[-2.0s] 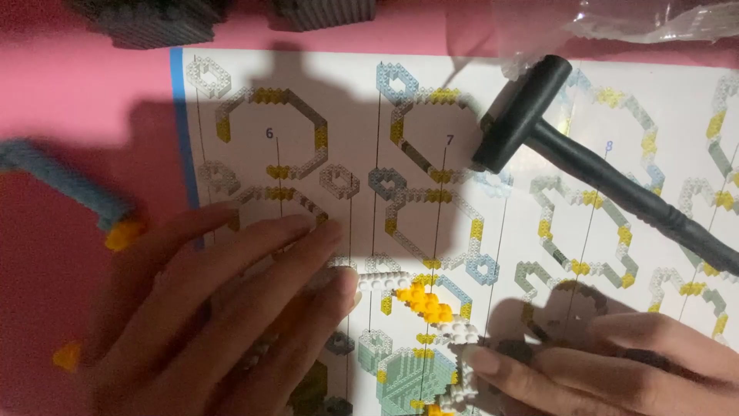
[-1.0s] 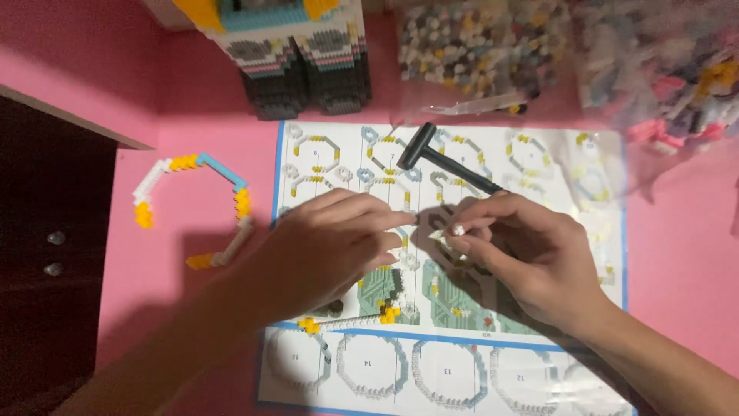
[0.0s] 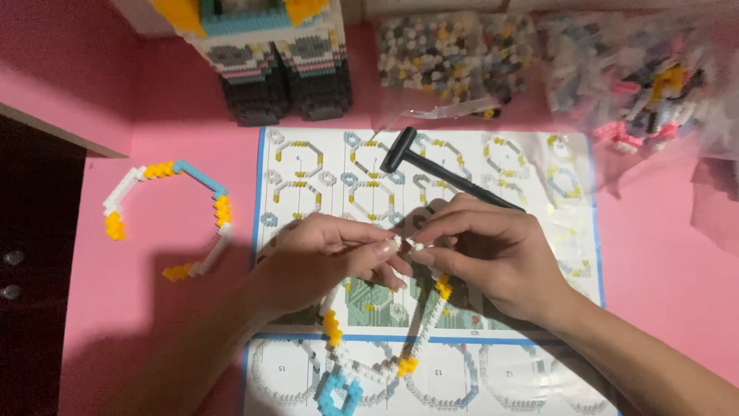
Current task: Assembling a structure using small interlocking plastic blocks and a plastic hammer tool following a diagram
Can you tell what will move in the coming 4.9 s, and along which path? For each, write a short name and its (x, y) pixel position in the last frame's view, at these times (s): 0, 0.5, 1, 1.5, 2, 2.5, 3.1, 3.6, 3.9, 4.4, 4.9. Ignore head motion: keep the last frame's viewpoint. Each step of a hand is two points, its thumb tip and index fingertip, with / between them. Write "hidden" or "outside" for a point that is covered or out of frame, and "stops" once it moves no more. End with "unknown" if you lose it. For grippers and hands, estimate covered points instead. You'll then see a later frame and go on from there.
white and yellow block ring with blue loop: (383, 310) (378, 311) (382, 305) (381, 303) (380, 305) (382, 296) (382, 297) (381, 293) (382, 295) stops
small white block: (417, 246) (405, 248) (396, 240) (399, 239) (403, 243) (400, 241) (399, 244) (405, 249) (404, 249) (400, 250) (398, 252)
left hand: (391, 250)/(409, 260) (379, 254)/(400, 248) (378, 248)/(399, 248) (377, 249)/(403, 245) (371, 253)/(395, 237) (368, 245)/(393, 254) (361, 245)/(393, 237) (369, 246)/(391, 264) (374, 250)/(392, 264) (374, 253)/(393, 256) (373, 257)/(395, 251)
right hand: (421, 257)/(416, 243) (413, 257)/(408, 239) (406, 253)/(402, 228) (407, 251)/(404, 232) (413, 251)/(412, 230) (410, 246)/(410, 230) (409, 249)/(405, 235) (418, 253)/(415, 235) (415, 254)/(412, 235) (410, 255)/(402, 237) (408, 255)/(402, 237)

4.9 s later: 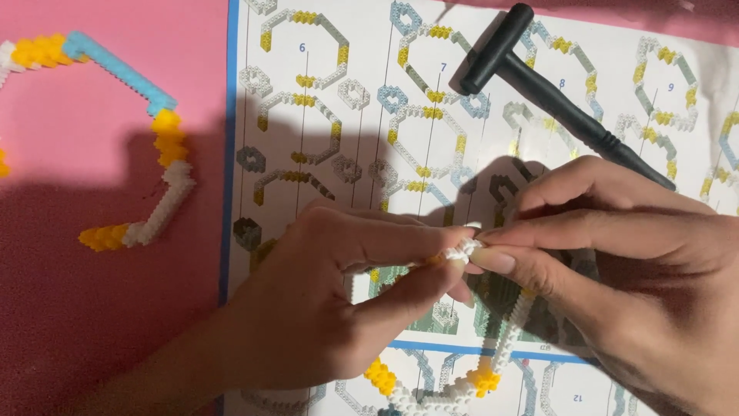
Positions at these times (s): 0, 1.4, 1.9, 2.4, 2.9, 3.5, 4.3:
black plastic hammer: (568, 112) (679, 340) (628, 209) (577, 191) outside (599, 54) (535, 84)
white and yellow block ring with blue loop: (442, 329) (448, 332) (448, 332) (448, 332) (448, 332) (430, 347) (402, 331)
left hand: (452, 272)/(485, 259) (452, 293)/(451, 130) (455, 293)/(448, 129) (451, 292)/(446, 127) (444, 266)/(430, 214) (449, 279)/(469, 255) (421, 274)/(462, 259)
right hand: (492, 254)/(485, 222) (733, 134)/(733, 255) outside (691, 74)/(697, 182) outside (672, 113)/(697, 99) (494, 304)/(500, 280)

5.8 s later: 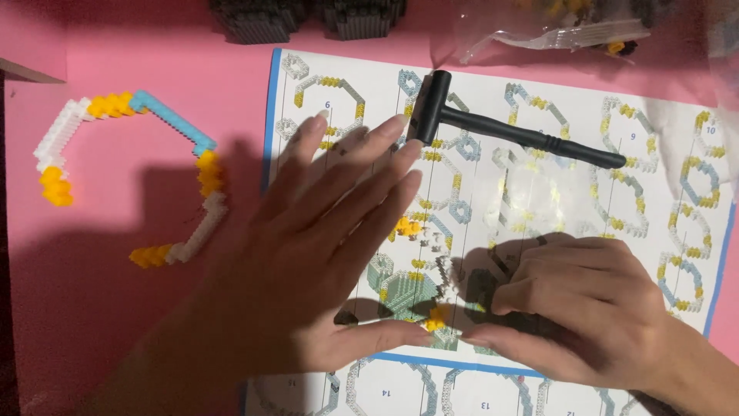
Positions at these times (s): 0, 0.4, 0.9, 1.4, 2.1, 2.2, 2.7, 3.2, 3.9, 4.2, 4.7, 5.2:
left hand: (444, 340)/(418, 176) (388, 203)/(380, 169) (391, 242)/(381, 139) (395, 245)/(385, 141) (405, 209)/(393, 182) (406, 202)/(397, 185) (405, 205)/(402, 180) (405, 202)/(399, 182) (400, 203)/(397, 187) (399, 206)/(394, 190) (397, 205)/(398, 188) (393, 209)/(393, 197)
right hand: (468, 338)/(504, 309) (446, 317)/(468, 234) (450, 326)/(456, 243) (461, 270)/(500, 180) (477, 284)/(508, 179) (480, 278)/(502, 176) (477, 282)/(501, 183) (477, 279)/(502, 196) (474, 274)/(495, 193) (471, 281)/(479, 205) (469, 283)/(477, 204) (469, 293)/(481, 198)

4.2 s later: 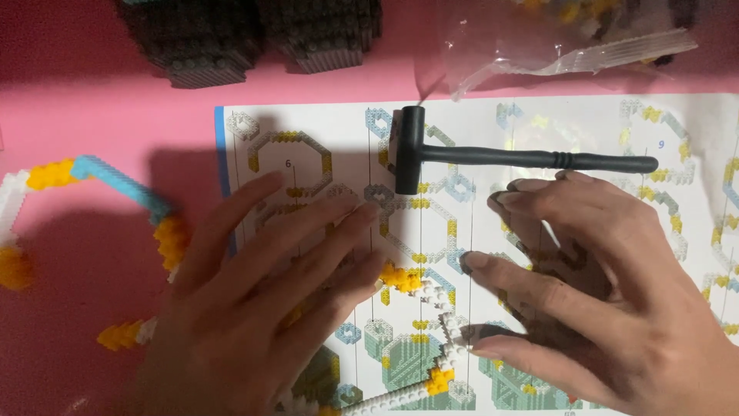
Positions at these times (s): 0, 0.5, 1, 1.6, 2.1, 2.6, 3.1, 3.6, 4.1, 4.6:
white and yellow block ring with blue loop: (364, 343) (364, 343) (364, 343) (364, 343) (364, 343) (364, 343) (364, 343) (364, 343) (364, 343) (372, 358)
small white block: hidden hidden hidden hidden hidden hidden hidden (498, 324) (510, 338) (539, 336)
left hand: (377, 281)/(369, 263) (374, 282)/(373, 259) (372, 283)/(370, 269) (444, 346)/(485, 307) outside/(494, 332) outside/(493, 360) outside/(486, 341) outside/(461, 262) (445, 344)/(466, 320) (430, 336)/(425, 321)
right hand: (477, 349)/(476, 259) (474, 353)/(473, 259) (475, 367)/(476, 257) outside outside outside outside (506, 351)/(548, 338) (531, 360)/(529, 330) (562, 360)/(534, 296)

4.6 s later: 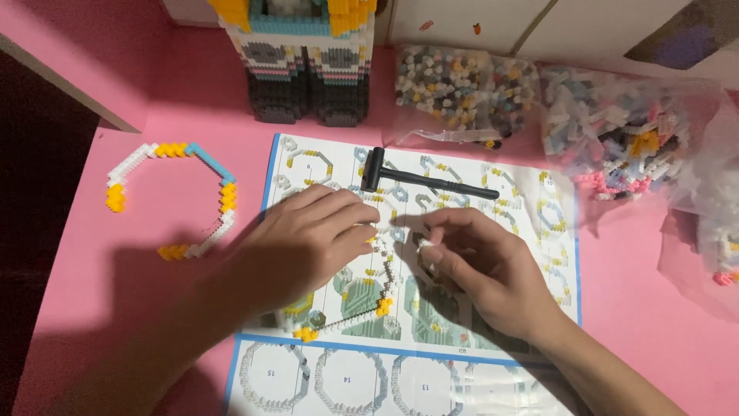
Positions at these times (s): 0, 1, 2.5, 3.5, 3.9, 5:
white and yellow block ring with blue loop: (338, 285) (342, 318) (344, 314) (346, 316) (348, 315) (351, 312)
small white block: (424, 244) (406, 277) (400, 267) (401, 265) (401, 262) (399, 258)
left hand: (373, 240)/(372, 231) (387, 275)/(382, 305) (385, 268)/(391, 289) (382, 268)/(399, 272) (382, 267)/(398, 278) (389, 251)/(386, 274)
right hand: (432, 253)/(422, 225) (416, 291)/(410, 278) (408, 279)/(410, 280) (409, 277)/(408, 279) (406, 274)/(406, 280) (397, 283)/(399, 288)

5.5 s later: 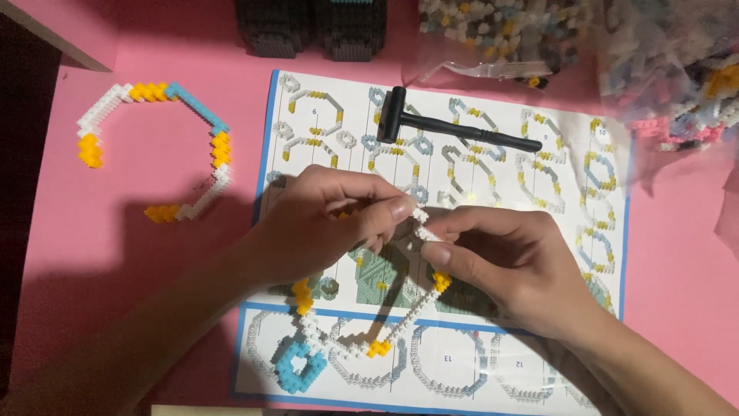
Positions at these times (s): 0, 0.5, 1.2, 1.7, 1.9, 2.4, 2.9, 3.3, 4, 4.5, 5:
black plastic hammer: (457, 131) (457, 131) (457, 131) (457, 131) (457, 131) (457, 131) (457, 131) (457, 131) (457, 131) (472, 133) (559, 162)
white and yellow block ring with blue loop: (367, 281) (368, 281) (368, 284) (370, 285) (369, 284) (371, 284) (371, 284) (372, 284) (399, 262) stops
left hand: (405, 208)/(410, 232) (405, 210)/(418, 221) (403, 216)/(419, 224) (404, 218)/(417, 233) (403, 216)/(418, 230) (405, 217)/(406, 244) (406, 216)/(398, 248) (404, 215)/(400, 245) (399, 212)/(400, 193) (401, 215)/(400, 192) (396, 206)/(392, 203)
right hand: (433, 251)/(421, 241) (436, 247)/(426, 245) (434, 252)/(426, 247) (433, 254)/(427, 250) (433, 250)/(426, 251) (432, 249)/(425, 250) (432, 248)/(424, 251) (429, 244)/(422, 249) (498, 173)/(497, 172) (522, 151)/(515, 132) (650, 118)/(634, 191)

